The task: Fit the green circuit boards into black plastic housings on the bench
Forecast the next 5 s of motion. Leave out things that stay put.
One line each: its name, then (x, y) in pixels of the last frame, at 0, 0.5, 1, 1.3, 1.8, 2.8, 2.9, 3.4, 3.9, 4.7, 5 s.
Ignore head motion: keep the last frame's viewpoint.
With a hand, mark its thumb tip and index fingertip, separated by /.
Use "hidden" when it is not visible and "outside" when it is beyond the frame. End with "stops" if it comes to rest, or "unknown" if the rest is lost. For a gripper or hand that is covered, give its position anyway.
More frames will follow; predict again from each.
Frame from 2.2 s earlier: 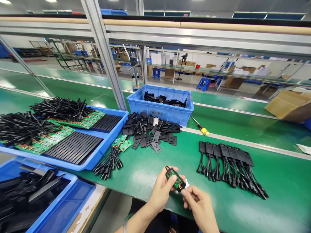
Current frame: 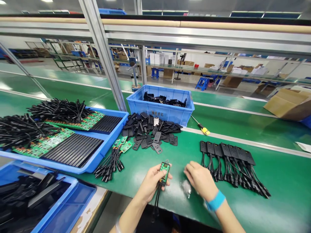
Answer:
green circuit board with cables: (164, 172) (163, 169) (179, 178) hidden hidden hidden hidden hidden hidden hidden hidden
black plastic housing base: (164, 174) (163, 169) (179, 183) (181, 186) (191, 172) hidden hidden hidden hidden hidden hidden
black plastic housing cover: (172, 138) (175, 137) (183, 188) (184, 190) (194, 172) hidden hidden hidden hidden hidden hidden
green circuit board with cables: hidden hidden hidden hidden hidden (120, 142) (126, 141) (195, 159) (191, 170) (181, 178) (179, 178)
black plastic housing base: hidden hidden hidden hidden hidden hidden hidden hidden (157, 138) (176, 177) (176, 177)
left hand: (169, 169)/(171, 166) (168, 175)/(167, 165) (192, 212)/(190, 189) (191, 202)/(192, 185) (204, 209)/(195, 169) (117, 152)/(119, 147) (124, 151)/(125, 147) (143, 131)/(148, 128) (157, 146)/(156, 145) (180, 182)/(178, 167) (179, 182)/(177, 164)
right hand: (186, 169)/(187, 173) (181, 138)/(179, 137) (187, 174)/(186, 177) (189, 177)/(186, 174) (193, 179)/(192, 164) (182, 180)/(180, 171) (173, 184)/(170, 174) (201, 174)/(196, 168) (197, 183)/(196, 172) (191, 194)/(189, 180) (191, 194)/(187, 181)

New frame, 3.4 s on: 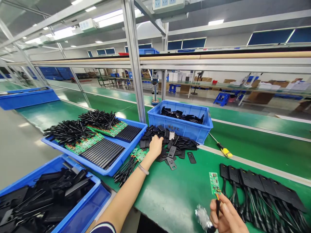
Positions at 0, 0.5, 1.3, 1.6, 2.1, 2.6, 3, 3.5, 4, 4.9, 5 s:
green circuit board with cables: (214, 183) (209, 195) (197, 202) (195, 201) (191, 200) (194, 202) (192, 202) (191, 211) (192, 213) (177, 191) (179, 193)
black plastic housing base: hidden (173, 153) (192, 200) (192, 200) (191, 200) (195, 202) (194, 201) (190, 209) (191, 211) (177, 193) (179, 194)
black plastic housing cover: (191, 158) (191, 158) (191, 158) (191, 158) (191, 158) (191, 158) (191, 158) (191, 158) (191, 158) (194, 161) (199, 167)
left hand: (160, 144)/(164, 141) (173, 161)/(171, 160) (196, 206)/(195, 189) (196, 205)/(193, 185) (195, 195)/(194, 191) (198, 196)/(196, 191) (198, 198)/(197, 192) (194, 218)/(201, 220) (193, 218)/(199, 221) (186, 206)/(181, 185) (188, 206)/(183, 188)
right hand: (222, 204)/(215, 195) (217, 214)/(215, 200) (210, 225)/(207, 207) (209, 226)/(204, 208) (202, 222)/(200, 207) (201, 219)/outside (197, 217)/outside (202, 214)/(195, 209) (201, 212)/(199, 218) (198, 164)/(195, 161) (201, 170)/(200, 161)

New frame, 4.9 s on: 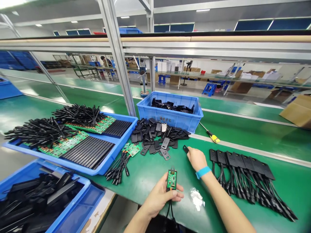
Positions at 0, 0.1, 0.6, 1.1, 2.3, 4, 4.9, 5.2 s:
black plastic housing base: (172, 181) (174, 182) (185, 193) (189, 197) hidden hidden hidden hidden
black plastic housing cover: (186, 150) (191, 155) (194, 198) (199, 204) hidden hidden hidden hidden
green circuit board with cables: hidden hidden hidden hidden hidden hidden (198, 191) (190, 194)
black plastic housing base: hidden hidden hidden hidden hidden hidden (176, 171) (186, 194)
left hand: (181, 192)/(176, 173) (182, 192)/(177, 176) (201, 223)/(197, 194) (201, 216)/(201, 194) (133, 164)/(137, 158) (154, 138)/(151, 133) (171, 174)/(173, 160) (187, 202)/(189, 183)
right hand: (190, 152)/(187, 150) (193, 158)/(192, 149) (194, 192)/(191, 182) (199, 190)/(194, 188) (209, 170)/(212, 163) unknown

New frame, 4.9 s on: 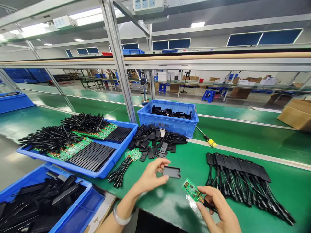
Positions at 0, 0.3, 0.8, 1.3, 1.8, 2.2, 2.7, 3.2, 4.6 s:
green circuit board with cables: (191, 190) (184, 193) (182, 190) (179, 188) (182, 189) (183, 191) (184, 194) (185, 200) (162, 181)
black plastic housing base: (172, 172) (180, 192) (180, 189) (179, 188) (183, 189) (183, 190) (184, 196) (183, 199) (162, 182)
left hand: (167, 175)/(169, 163) (179, 198)/(183, 183) (178, 185)/(182, 176) (182, 181)/(181, 178) (187, 184)/(184, 178) (186, 184)/(184, 180) (190, 196)/(191, 186) (189, 207)/(196, 207) (169, 189)/(168, 182)
right hand: (197, 201)/(197, 192) (190, 204)/(189, 192) (191, 203)/(187, 190) (186, 201)/(187, 192) (189, 203)/(193, 218) (191, 204)/(193, 217) (192, 207)/(192, 212) (194, 200)/(189, 199) (184, 164)/(182, 160)

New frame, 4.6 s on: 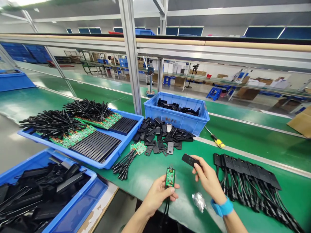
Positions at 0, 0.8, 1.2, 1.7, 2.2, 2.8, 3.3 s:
black plastic housing base: (170, 179) (194, 201) (194, 201) (193, 198) (194, 200) (202, 182) hidden
black plastic housing cover: (190, 161) (199, 205) (198, 204) (198, 201) (198, 202) (204, 181) (218, 159)
left hand: (178, 188)/(176, 179) outside/(205, 209) (207, 225)/(204, 210) (204, 220)/(205, 206) (203, 220)/(206, 205) (219, 229)/(211, 185) (188, 206)/(189, 190)
right hand: (194, 163)/(191, 159) (204, 195)/(203, 195) (205, 192)/(203, 190) (207, 195)/(206, 198) (205, 193)/(201, 192) (206, 190)/(205, 176) (217, 162)/(220, 163)

